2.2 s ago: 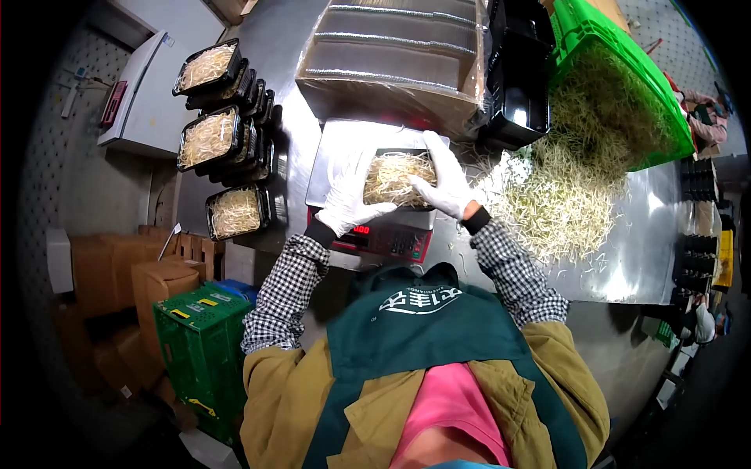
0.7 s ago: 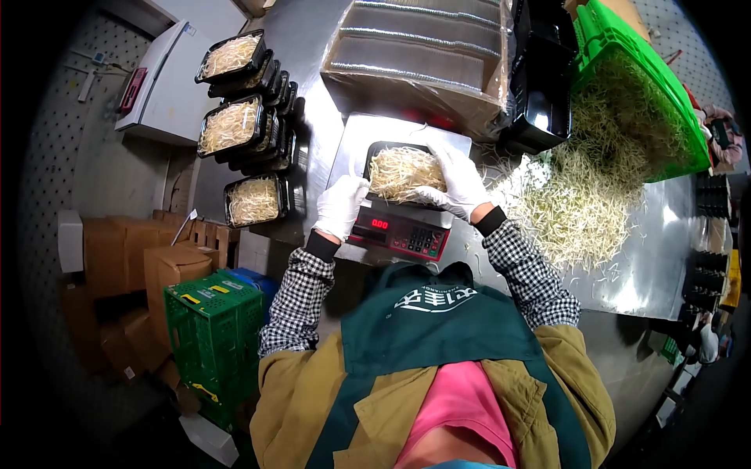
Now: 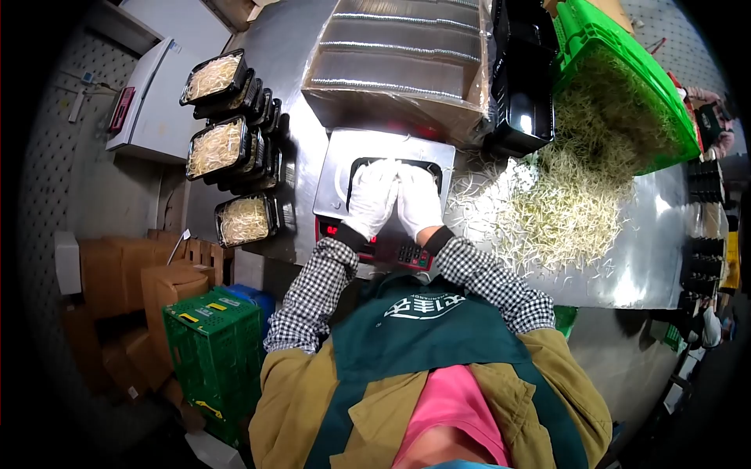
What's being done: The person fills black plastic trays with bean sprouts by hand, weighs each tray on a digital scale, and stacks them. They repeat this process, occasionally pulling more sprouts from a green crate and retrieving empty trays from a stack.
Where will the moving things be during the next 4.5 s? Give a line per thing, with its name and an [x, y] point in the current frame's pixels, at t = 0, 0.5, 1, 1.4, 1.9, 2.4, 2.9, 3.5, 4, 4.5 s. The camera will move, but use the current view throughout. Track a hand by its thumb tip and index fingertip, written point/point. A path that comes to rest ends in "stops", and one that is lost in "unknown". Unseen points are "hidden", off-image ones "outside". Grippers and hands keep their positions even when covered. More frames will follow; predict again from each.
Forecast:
black tray filled with bean sprouts: [397, 182] [393, 193] [400, 178] [397, 184] [397, 184] [402, 182] [404, 181] [397, 184] [322, 212] [242, 215]
clear plastic lid: hidden hidden hidden hidden [396, 209] [402, 181] [403, 179] [396, 183] [318, 213] [240, 214]
left hand: [395, 185]/[396, 164] [393, 194]/[392, 172] [403, 178]/[400, 152] [308, 194]/[304, 179] [367, 195]/[361, 166] [402, 173]/[393, 148] [402, 174]/[392, 151] [358, 161]/[363, 157] [291, 241]/[287, 234] [238, 197]/[215, 198]
right hand: [400, 186]/[399, 169] [400, 157]/[391, 156] [461, 84]/[467, 74] [476, 64]/[480, 58] [450, 180]/[449, 147] [431, 148]/[438, 145] [429, 155]/[437, 151] [431, 163]/[437, 156] [359, 219]/[362, 189] [249, 228]/[264, 214]

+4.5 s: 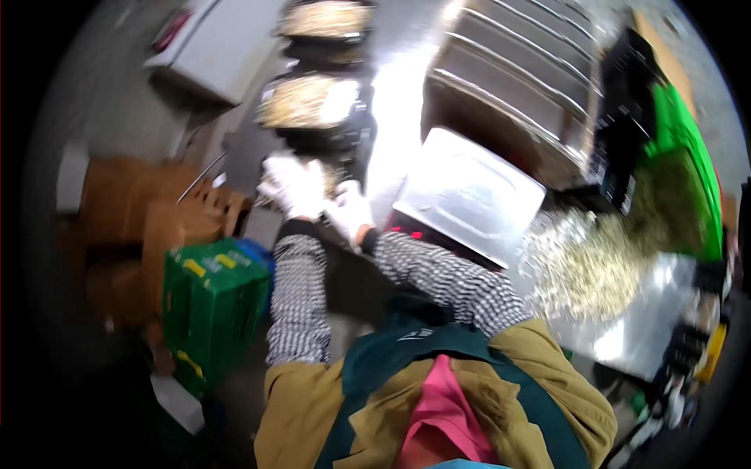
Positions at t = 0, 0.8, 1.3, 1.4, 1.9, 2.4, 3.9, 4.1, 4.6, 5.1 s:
black tray filled with bean sprouts: [312, 185] [293, 185] stops
clear plastic lid: [312, 184] [293, 184] stops
handful of bean sprouts: hidden hidden hidden hidden hidden [661, 237] [606, 271] [624, 259] [578, 262] [581, 257]
loose pile of bean sprouts: [587, 270] [587, 270] [613, 286] [613, 294] [601, 284] stops
left hand: [311, 163]/[283, 156] [553, 250]/[564, 227] [616, 301]/[620, 289] [633, 284]/[639, 271] [648, 236]/[666, 216] [650, 225]/[664, 219] [580, 272]/[591, 260] [577, 291]/[596, 263] [570, 286]/[564, 274] [614, 149]/[612, 136]
right hand: [319, 203]/[339, 192] [526, 291]/[529, 273] [623, 309]/[627, 302] [641, 300]/[652, 292] [660, 241]/[668, 226] [667, 235]/[675, 226] [622, 270]/[623, 264] [631, 270]/[634, 251] [575, 293]/[591, 249] [579, 277]/[592, 240]

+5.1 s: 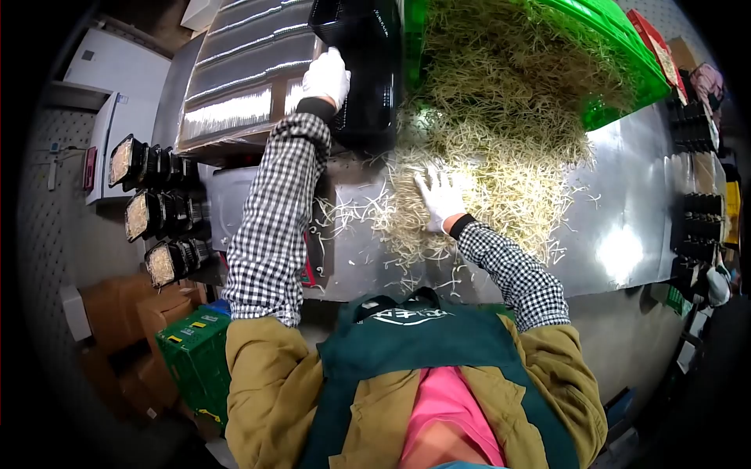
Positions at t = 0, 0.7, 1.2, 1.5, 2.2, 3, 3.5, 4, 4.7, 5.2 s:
black plastic tray: [356, 26] [347, 56] [371, 181] [342, 199] [244, 225] [252, 226] [255, 222] [240, 231] [248, 224] [239, 232]
handful of bean sprouts: [415, 199] [430, 191] [462, 190] [334, 205] [237, 227] [253, 227] [258, 221] [234, 233] [251, 223] [236, 234]
small pinch of bean sprouts: hidden hidden hidden hidden hidden hidden hidden hidden [280, 217] [307, 121]
left hand: [345, 67]/[336, 56] [291, 35]/[291, 29] [328, 202]/[316, 170] [316, 224]/[310, 193] [247, 250]/[222, 209] [246, 220]/[241, 202] [257, 221]/[247, 198] [229, 239]/[213, 212] [256, 239]/[243, 207] [221, 244]/[214, 217]
right hand: [430, 222]/[419, 173] [448, 208]/[449, 168] [487, 205]/[451, 171] [329, 213]/[320, 184] [241, 237]/[218, 214] [264, 222]/[245, 194] [290, 190]/[290, 186] [247, 237]/[236, 206] [272, 230]/[279, 225] [300, 136]/[312, 120]

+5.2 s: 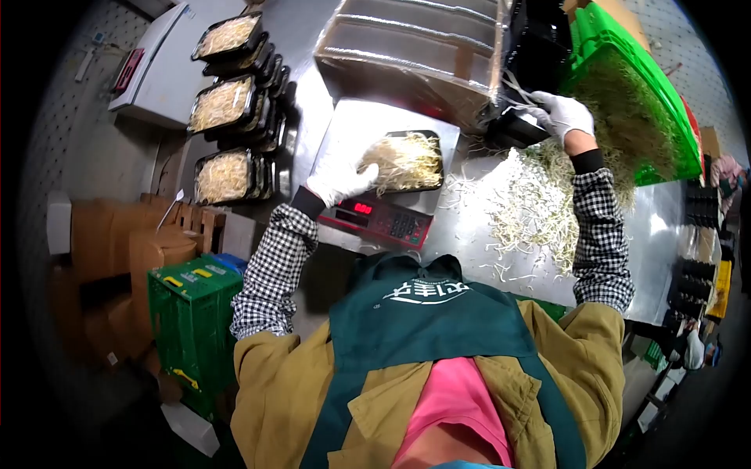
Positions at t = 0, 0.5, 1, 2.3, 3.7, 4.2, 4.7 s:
left hand: [373, 166]/[378, 134] [399, 184]/[398, 140] [401, 181]/[405, 140] [388, 185]/[398, 138] [397, 171]/[400, 141] [307, 161]/[302, 136] [353, 149]/[349, 137]
right hand: [530, 106]/[535, 100] [393, 172]/[393, 151] [427, 155]/[423, 147] [419, 201]/[423, 187] [426, 179]/[413, 134] [472, 67]/[484, 65] [462, 56]/[483, 58]

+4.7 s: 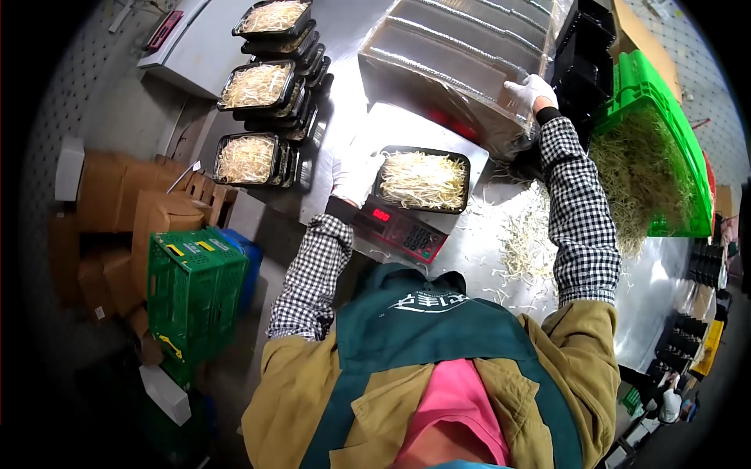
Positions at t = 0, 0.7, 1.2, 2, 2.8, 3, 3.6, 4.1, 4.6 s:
clear plastic lid: hidden [518, 89] [431, 194] [354, 152] [345, 165] [317, 176] [372, 229] [423, 177] [423, 175]
left hand: [385, 157]/[382, 144] [397, 164]/[390, 161] [391, 170]/[396, 144] [329, 137]/[338, 127] [320, 156]/[330, 144] [296, 168]/[304, 154] [346, 195]/[356, 179] [420, 159]/[418, 138] [423, 159]/[420, 137]
right hand: [505, 83]/[524, 88] [530, 71]/[533, 71] [483, 171]/[497, 134] [431, 182]/[427, 170] [472, 203]/[476, 176] [477, 195]/[475, 187] [467, 187]/[470, 159] [462, 152]/[465, 146] [462, 153]/[466, 150]

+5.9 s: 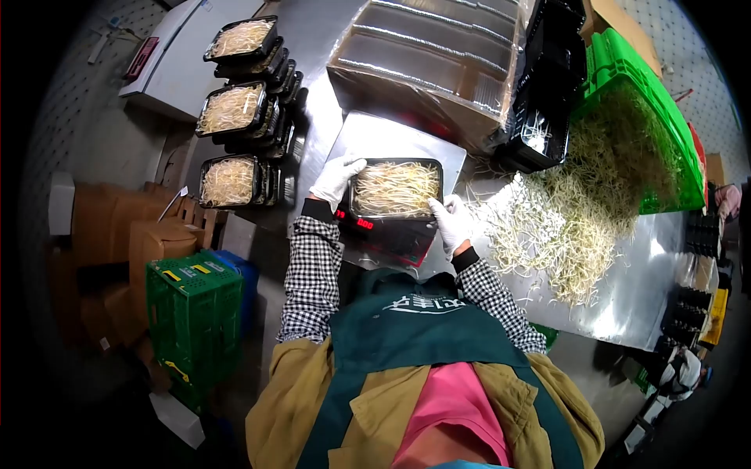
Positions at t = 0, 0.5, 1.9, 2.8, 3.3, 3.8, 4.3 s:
black plastic tray: [397, 189] [397, 189] [412, 213] [413, 215] [402, 257] [416, 254] [385, 256]
clear plastic lid: [397, 188] [397, 188] [414, 228] [408, 235] [403, 265] [418, 265] [386, 262]
handful of bean sprouts: [397, 189] [398, 189] hidden hidden [403, 263] [416, 265] [384, 260]
left hand: [364, 161]/[369, 160] [362, 189]/[353, 190] [410, 227]/[408, 199] [401, 246]/[397, 236] [387, 249]/[383, 236] [408, 249]/[403, 243] [341, 256]/[336, 248]
right hand: [429, 201]/[439, 206] [433, 212]/[437, 211] [424, 220]/[421, 208] [412, 242]/[402, 231] [420, 241]/[404, 232] [427, 251]/[427, 240] [416, 230]/[410, 213]

